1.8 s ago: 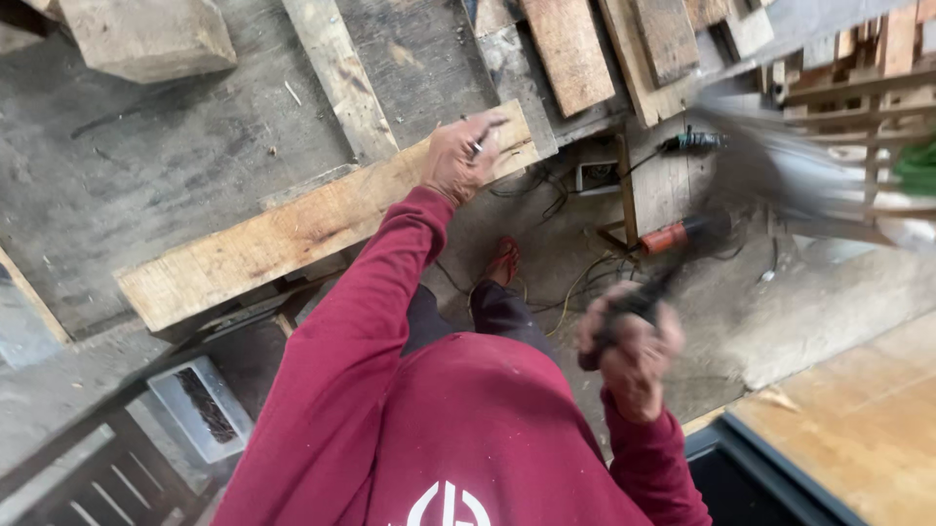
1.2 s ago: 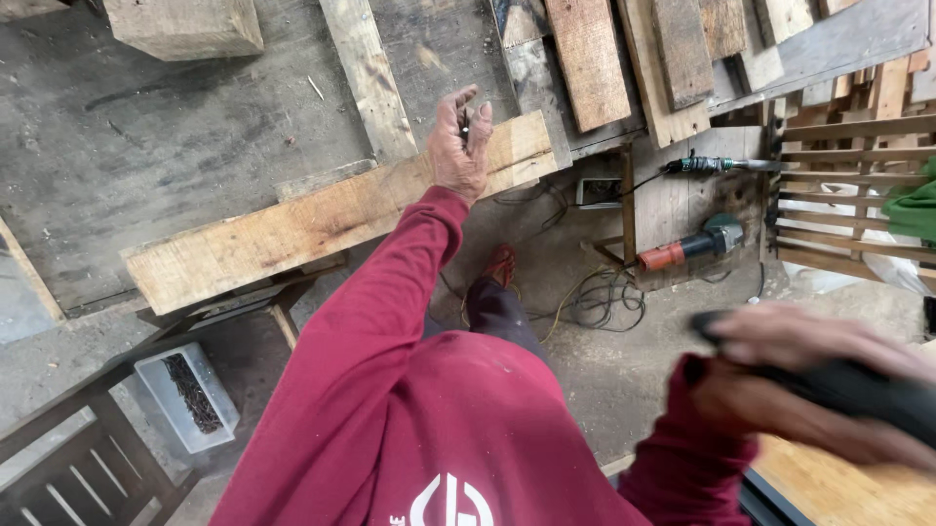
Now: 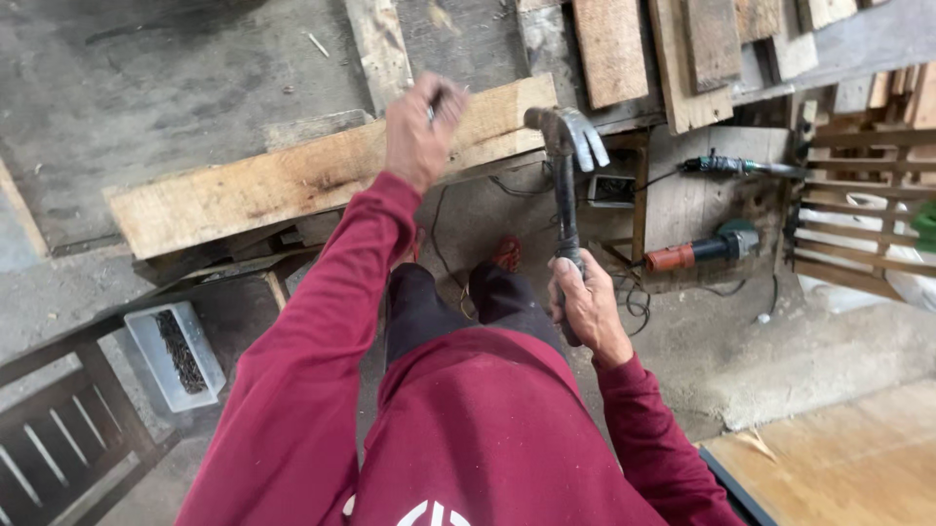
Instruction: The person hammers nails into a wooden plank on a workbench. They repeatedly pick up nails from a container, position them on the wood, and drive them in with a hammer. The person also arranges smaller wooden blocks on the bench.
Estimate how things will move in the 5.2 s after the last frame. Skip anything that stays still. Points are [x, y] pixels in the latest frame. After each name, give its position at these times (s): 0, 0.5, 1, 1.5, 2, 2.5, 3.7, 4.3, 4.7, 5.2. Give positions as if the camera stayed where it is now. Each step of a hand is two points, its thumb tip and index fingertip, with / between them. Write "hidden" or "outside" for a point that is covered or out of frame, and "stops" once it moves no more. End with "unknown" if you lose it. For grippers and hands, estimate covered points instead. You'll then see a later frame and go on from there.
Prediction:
claw hammer with black grip: [565, 197] [556, 102] [540, 78] [542, 136] [529, 224] [524, 239] [623, 242] [526, 202] [848, 293] [570, 198]
handful of nails: [434, 105] [433, 123] [433, 139] [432, 155] [421, 147] [436, 145] [405, 103] [388, 94] stops
left hand: [463, 103]/[453, 98] [475, 164]/[466, 146] [471, 173]/[462, 148] [455, 143]/[438, 116] [412, 137]/[424, 116] [431, 122]/[435, 124] [418, 89]/[422, 70] [396, 82]/[392, 65] [402, 81]/[405, 65] [399, 73]/[410, 80]
right hand: [560, 257]/[554, 264] [565, 144]/[566, 171] [550, 105]/[555, 144] [530, 199]/[539, 206] [516, 283]/[523, 287] [502, 288]/[513, 292] [536, 277]/[538, 264] [520, 229]/[520, 237] [584, 246]/[571, 238] [533, 246]/[535, 248]

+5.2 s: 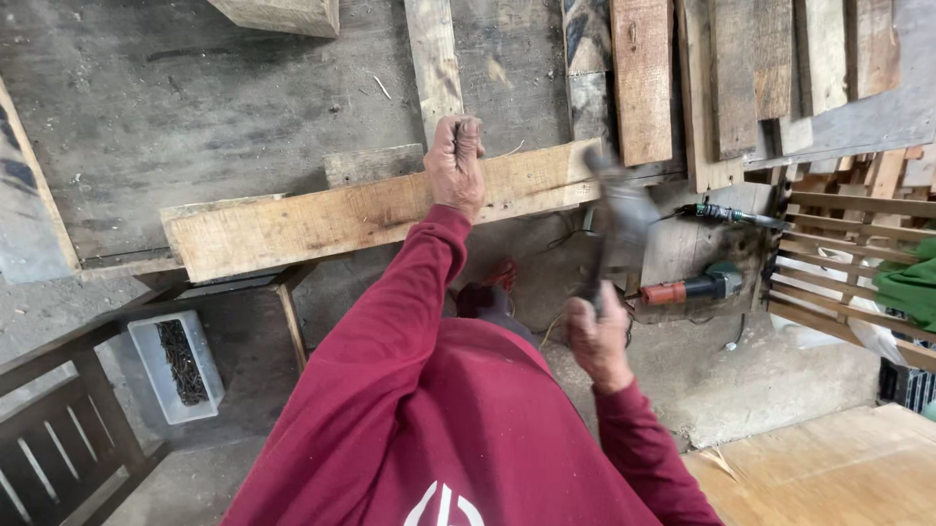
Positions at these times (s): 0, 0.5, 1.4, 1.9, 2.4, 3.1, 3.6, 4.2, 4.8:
claw hammer with black grip: [604, 248] [538, 121] [464, 85] stops
long pale wooden plank: [389, 210] [389, 210] [388, 220] [372, 226] [368, 225] [377, 206] [383, 217] [375, 213] [422, 197]
left hand: [471, 122]/[475, 127] [449, 137]/[461, 160] [143, 305]/[137, 294] [133, 317]/[126, 295] [158, 320]/[118, 280] [188, 312]/[108, 229] [152, 291]/[146, 272] [141, 291]/[139, 271] [132, 293]/[144, 280]
right hand: [577, 294]/[574, 294] [552, 188]/[568, 168] [328, 338]/[309, 302] [243, 292]/[229, 238] [267, 279]/[255, 226] [278, 274]/[269, 232] [281, 284]/[266, 239] [264, 286]/[274, 243] [316, 273]/[303, 254]

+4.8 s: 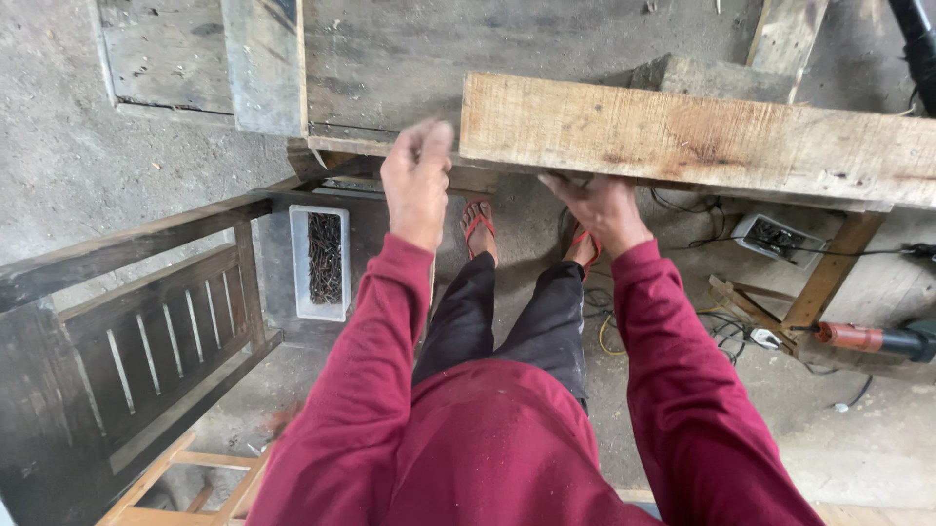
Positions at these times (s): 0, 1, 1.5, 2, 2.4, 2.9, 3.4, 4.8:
claw hammer with black grip: [913, 26] [913, 26] [913, 26] [871, 8] outside [645, 189] [614, 225] [610, 215]
long pale wooden plank: [714, 139] [712, 113] stops
handful of nails: hidden [693, 128] [812, 119] [588, 82] [527, 80] [532, 78] [540, 91] [496, 37]
left hand: [440, 134]/[440, 126] [681, 62]/[698, 60] [829, 116]/[825, 128] [618, 67]/[612, 67] [554, 60]/[544, 57] [553, 72]/[548, 67] [561, 93]/[559, 80] [508, 30]/[513, 16]
right hand: [562, 185]/[562, 160] [738, 156]/[743, 155] [851, 103]/[842, 115] [884, 60]/[915, 52] outside [647, 253]/[648, 256] [592, 291]/[595, 293] [598, 259]/[597, 269]

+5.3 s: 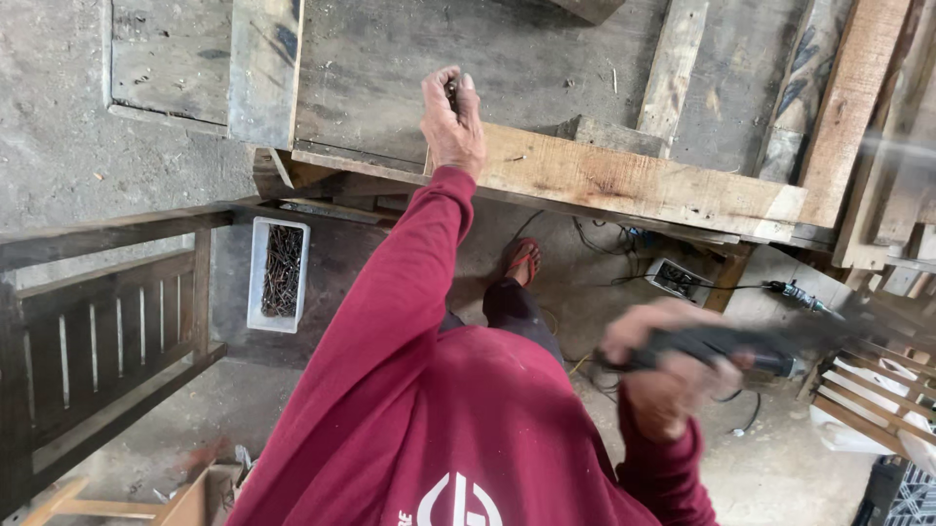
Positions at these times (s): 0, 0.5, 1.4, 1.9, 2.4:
claw hammer with black grip: [760, 348] [730, 287] [558, 234] [586, 214] [586, 201]
handful of nails: [452, 94] [452, 83] [456, 85] [477, 143] [465, 191]
left hand: [464, 82]/[458, 75] [461, 78]/[459, 71] [462, 77]/[454, 60] [460, 121]/[462, 121] [441, 147]/[449, 156]
right hand: [671, 345]/[638, 334] [718, 345]/[708, 280] [559, 267]/[552, 283] [593, 260]/[591, 271] [593, 232]/[596, 241]

